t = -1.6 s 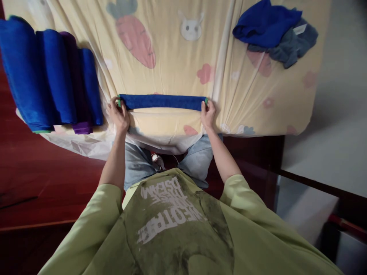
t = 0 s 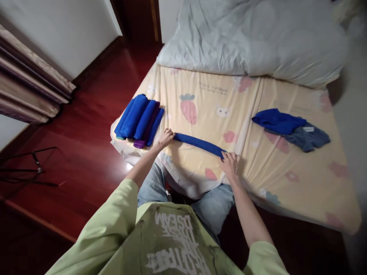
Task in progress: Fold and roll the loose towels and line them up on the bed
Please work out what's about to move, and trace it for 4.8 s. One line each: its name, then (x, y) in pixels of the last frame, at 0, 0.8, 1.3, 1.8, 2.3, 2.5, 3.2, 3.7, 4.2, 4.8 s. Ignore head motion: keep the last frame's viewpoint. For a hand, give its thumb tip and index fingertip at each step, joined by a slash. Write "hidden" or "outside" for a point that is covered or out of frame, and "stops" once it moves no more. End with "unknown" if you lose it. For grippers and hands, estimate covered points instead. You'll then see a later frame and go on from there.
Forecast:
rolled blue towel with green trim: (198, 143) (187, 154) (163, 130) (161, 128) stops
grey towel: (308, 138) (308, 138) (308, 138) (308, 138) (308, 138) (308, 138) (308, 138) (308, 134) (297, 146) (282, 163)
left hand: (172, 138)/(174, 136) (160, 173)/(163, 174) (152, 160)/(157, 157) (153, 154)/(157, 150) (155, 158)/(160, 149) (183, 164)/(189, 160) (203, 157)/(203, 156) (202, 157)/(204, 155) (201, 157)/(203, 155) (203, 164)/(203, 164)
right hand: (221, 158)/(221, 152) (216, 138)/(209, 136) (173, 106)/(171, 107) (165, 105)/(167, 108) (173, 119)/(170, 113) (203, 150)/(204, 142) (228, 169)/(231, 164) (298, 141)/(298, 139) unknown

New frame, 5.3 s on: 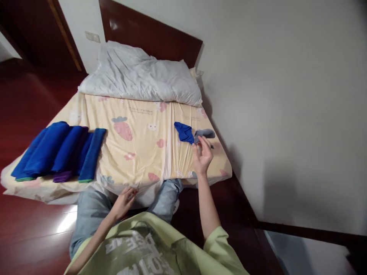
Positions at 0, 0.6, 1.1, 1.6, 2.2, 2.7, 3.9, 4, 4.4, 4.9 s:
grey towel: (205, 135) (167, 165) (155, 171) (147, 178) (126, 188) (115, 184) (148, 155) (154, 157) (187, 123) (142, 165)
left hand: (135, 194)/(138, 194) (100, 199)/(102, 195) (97, 198)/(104, 194) (64, 201)/(64, 201) (18, 201)/(12, 207) outside (48, 138)/(50, 138) (64, 150)/(65, 149) (153, 183)/(153, 183) (186, 172)/(185, 173)
right hand: (194, 145)/(196, 137) (123, 160)/(122, 154) (108, 194)/(104, 194) (131, 193)/(126, 189) (171, 195)/(166, 192) (186, 179)/(185, 177) (223, 147)/(225, 146) (229, 140)/(228, 139) unknown

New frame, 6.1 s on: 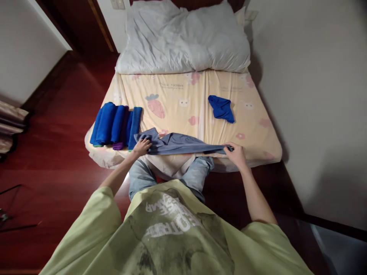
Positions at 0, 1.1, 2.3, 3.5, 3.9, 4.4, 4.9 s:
grey towel: (179, 144) (190, 133) (194, 144) (187, 138) (183, 141) (184, 139) (185, 133)
left hand: (148, 150)/(153, 145) (112, 101)/(113, 99) (123, 109)/(120, 107) (146, 149)/(147, 151) (151, 119)/(152, 118) (153, 117)/(152, 118) (152, 108)/(151, 108)
right hand: (225, 147)/(222, 146) (294, 127)/(292, 126) (286, 125)/(292, 128) (236, 153)/(235, 153) (235, 127)/(233, 129) (225, 121)/(227, 121) (227, 117)/(228, 117)

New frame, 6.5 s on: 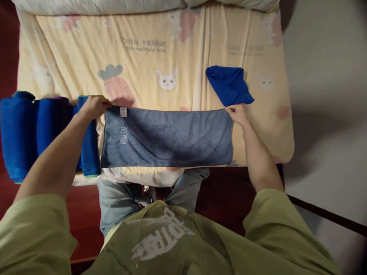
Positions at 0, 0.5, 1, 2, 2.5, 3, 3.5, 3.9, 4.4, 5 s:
left hand: (110, 105)/(112, 104) (147, 128)/(146, 117) (136, 156)/(130, 144) (101, 172)/(110, 164) (118, 171)/(126, 164) (139, 169)/(144, 166) (149, 168)/(153, 165) (153, 170)/(157, 167) (166, 171)/(168, 159) (160, 157)/(160, 145)
right hand: (222, 110)/(222, 111) (192, 123)/(196, 110) (195, 152)/(199, 139) (233, 167)/(227, 163) (213, 168)/(209, 164) (196, 169)/(192, 167) (189, 169)/(185, 167) (182, 170)/(178, 165) (172, 168)/(171, 156) (164, 146)/(164, 135)

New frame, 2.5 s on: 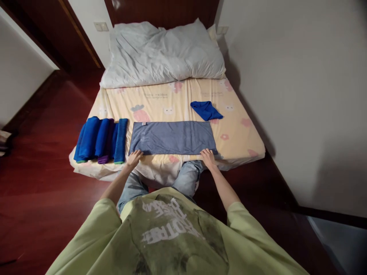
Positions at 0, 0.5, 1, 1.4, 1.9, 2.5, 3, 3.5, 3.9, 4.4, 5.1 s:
left hand: (138, 157)/(143, 154) (152, 156)/(154, 156) (158, 155)/(160, 156) (161, 156)/(163, 156) (170, 157)/(171, 151) (165, 148)/(166, 141) (165, 149)/(166, 142) (165, 149)/(166, 142) (165, 149)/(166, 142) (164, 149)/(166, 142) (146, 120)/(147, 120)
right hand: (202, 155)/(200, 154) (190, 155)/(188, 156) (185, 155)/(183, 156) (180, 155)/(178, 154) (174, 155)/(173, 148) (168, 141)/(168, 135) (180, 127)/(181, 122) (198, 123)/(201, 120) (180, 128)/(181, 123) (179, 126)/(181, 122) (202, 132)/(205, 127)

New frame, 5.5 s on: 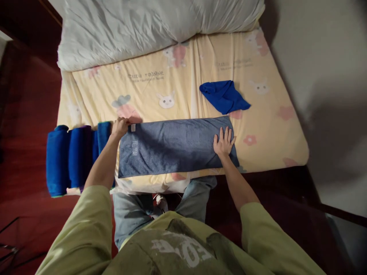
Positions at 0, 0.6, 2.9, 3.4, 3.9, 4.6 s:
left hand: (129, 122)/(128, 122) (138, 140)/(130, 130) unknown
right hand: (217, 137)/(222, 128) (217, 136)/(222, 128) (180, 174)/(177, 172) (181, 173)/(179, 172) stops

